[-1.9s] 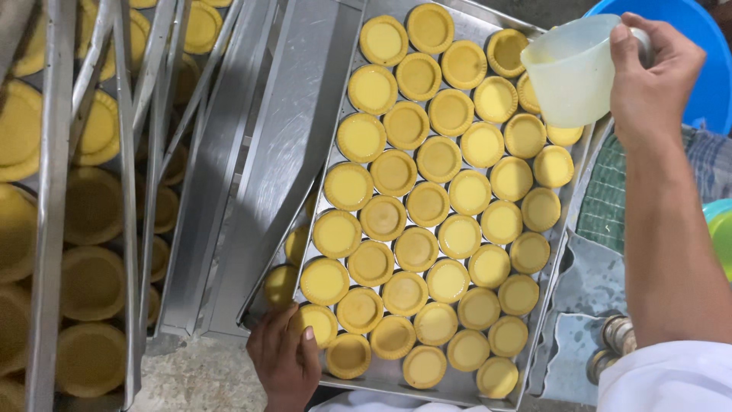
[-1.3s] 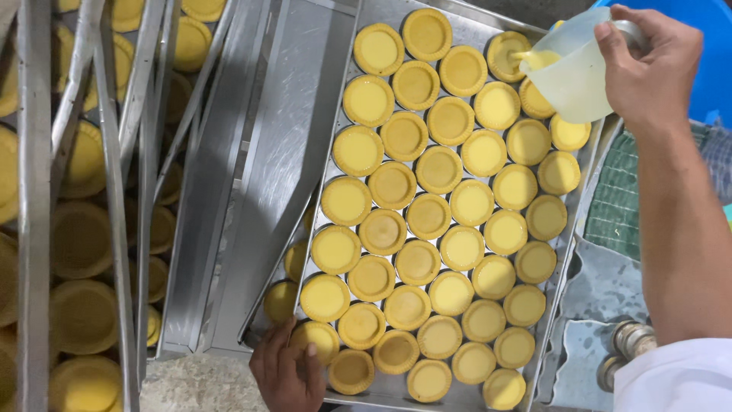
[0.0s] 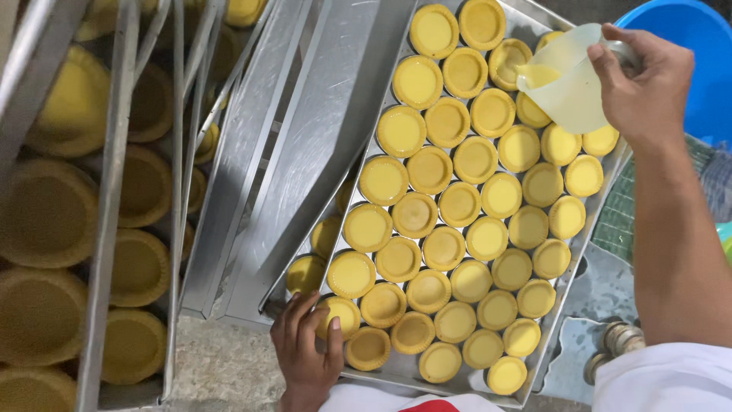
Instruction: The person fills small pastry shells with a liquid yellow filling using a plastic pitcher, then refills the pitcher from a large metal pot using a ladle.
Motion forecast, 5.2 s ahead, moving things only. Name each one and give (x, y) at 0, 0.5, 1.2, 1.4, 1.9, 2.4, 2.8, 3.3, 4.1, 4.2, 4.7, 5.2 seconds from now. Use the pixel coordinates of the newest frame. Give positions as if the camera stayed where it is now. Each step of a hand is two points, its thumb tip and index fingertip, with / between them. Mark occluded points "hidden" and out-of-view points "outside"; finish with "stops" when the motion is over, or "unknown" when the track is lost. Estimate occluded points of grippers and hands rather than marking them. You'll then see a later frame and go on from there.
translucent plastic pitcher: (568, 78) (574, 95) (560, 124) (572, 122) (524, 160) (534, 166) (529, 160) (508, 155) (569, 203) (582, 223) outside outside
left hand: (334, 320)/(325, 311) (338, 322)/(333, 318) (340, 325)/(328, 343) (337, 324)/(331, 330) (338, 324)/(330, 335) (338, 319)/(340, 311) (338, 324)/(329, 339) (341, 321)/(326, 337) (334, 319)/(322, 328) (341, 322)/(328, 332) (536, 378)/(539, 368) outside
right hand: (591, 46)/(603, 31) (620, 53)/(621, 42) (579, 92)/(589, 78) (616, 85)/(614, 77) (535, 142)/(543, 121) (541, 151)/(553, 126) (534, 151)/(545, 124) (500, 153)/(509, 127) (637, 190)/(632, 205) (657, 223)/(648, 244) outside outside

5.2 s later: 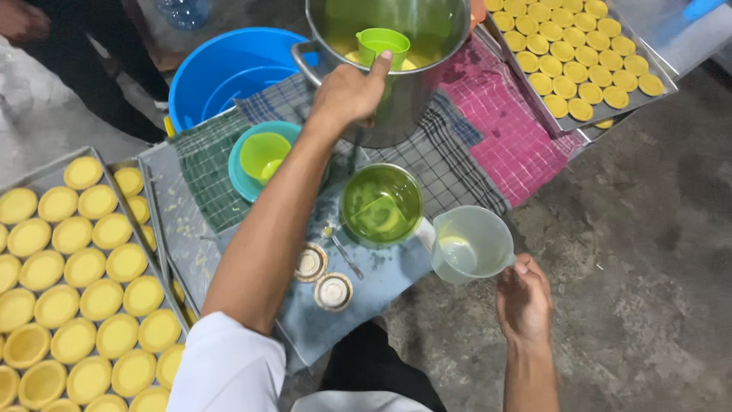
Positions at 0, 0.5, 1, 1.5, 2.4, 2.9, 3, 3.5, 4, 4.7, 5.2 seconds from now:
translucent plastic pitcher: (471, 244) (499, 201) (490, 140) (494, 60) outside (425, 1) (429, 4) (478, 48) (337, 262) (159, 371) (95, 314)
green long-handled plastic ladle: (382, 50) (401, 45) (395, 52) (428, 34) outside outside outside (379, 36) hidden hidden hidden
left hand: (390, 56)/(372, 100) (375, 68)/(370, 61) (426, 114)/(423, 109) (377, 56)/(364, 64) (349, 108)/(338, 131) (344, 133)/(333, 114) (356, 135)/(337, 117) (358, 82)/(352, 109) (255, 184)/(230, 167) outside outside
right hand: (519, 269)/(514, 276) (540, 208)/(535, 215) (531, 135)/(530, 140) (546, 36)/(542, 44) outside outside outside/(477, 3) (542, 53)/(529, 62) (389, 253)/(379, 239) (175, 352)/(181, 342) (104, 299)/(104, 278)

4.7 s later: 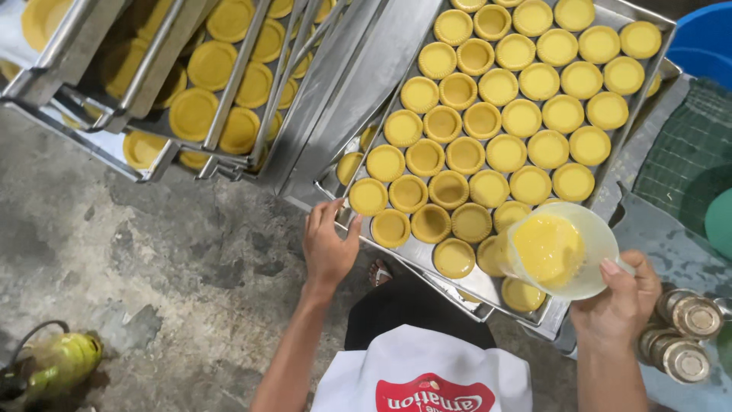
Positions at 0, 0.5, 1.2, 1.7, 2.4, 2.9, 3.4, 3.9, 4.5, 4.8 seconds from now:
translucent plastic pitcher: (557, 251) (565, 159) (572, 99) (574, 98) (567, 119) (558, 141) (569, 139) (540, 174) (550, 175) (544, 182)
left hand: (358, 217)/(343, 199) (364, 177)/(355, 167) (368, 178)/(365, 173) (368, 179)/(367, 175) (366, 177)/(364, 173) (366, 177)/(365, 173) (366, 178)/(363, 174) (362, 176)/(361, 173) (361, 175)/(361, 186) (362, 174)/(361, 183)
right hand: (609, 266)/(617, 263) (611, 167)/(621, 149) (620, 94)/(627, 85) (622, 88)/(630, 78) (623, 110)/(624, 102) (603, 134)/(614, 122) (621, 132)/(627, 121) (585, 170)/(596, 158) (597, 171)/(608, 158) (594, 179)/(599, 167)

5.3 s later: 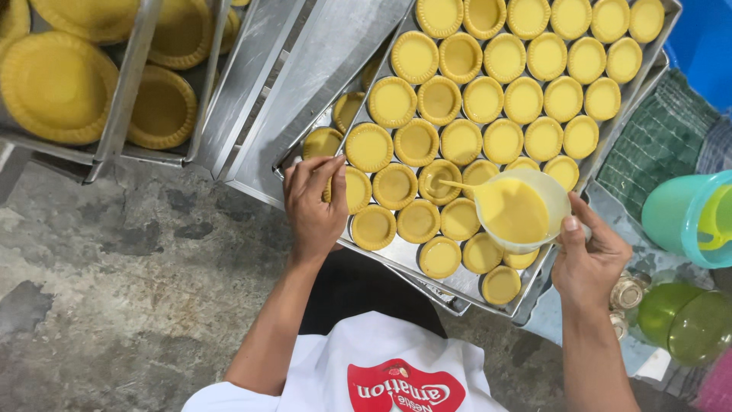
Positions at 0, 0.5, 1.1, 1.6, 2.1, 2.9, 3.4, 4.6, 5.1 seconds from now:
translucent plastic pitcher: (522, 209) (533, 211) (520, 229) (500, 242) (510, 245) (456, 248) (464, 245) (493, 194) (490, 167)
left hand: (341, 167)/(343, 159) (346, 170)/(336, 197) (346, 171)/(332, 201) (344, 170)/(346, 160) (348, 173)/(342, 186) (339, 173)/(330, 202) (341, 171)/(340, 175) (338, 169)/(334, 192) (336, 167)/(331, 181)
right hand: (570, 218)/(577, 198) (588, 220)/(594, 200) (581, 242)/(580, 216) (546, 253)/(554, 229) (567, 258)/(568, 231) (497, 259)/(506, 234) (513, 260)/(518, 230) (547, 204)/(550, 175) (534, 170)/(545, 147)

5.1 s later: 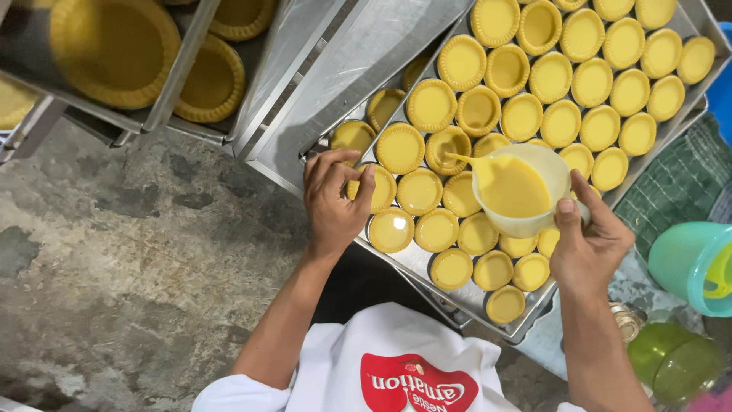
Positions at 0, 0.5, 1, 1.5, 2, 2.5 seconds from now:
translucent plastic pitcher: (520, 189) (541, 178) (547, 151) (566, 139) (578, 112) (588, 100)
left hand: (369, 166)/(361, 180) (369, 169)/(366, 177) (366, 170)/(369, 166) (366, 171)/(358, 193) (374, 174)/(371, 177) (369, 175)/(361, 194)
right hand: (567, 200)/(580, 177) (602, 190)/(601, 164) (596, 156)/(607, 137) (627, 141)/(632, 122) (628, 107)/(641, 91) (638, 96)/(649, 78)

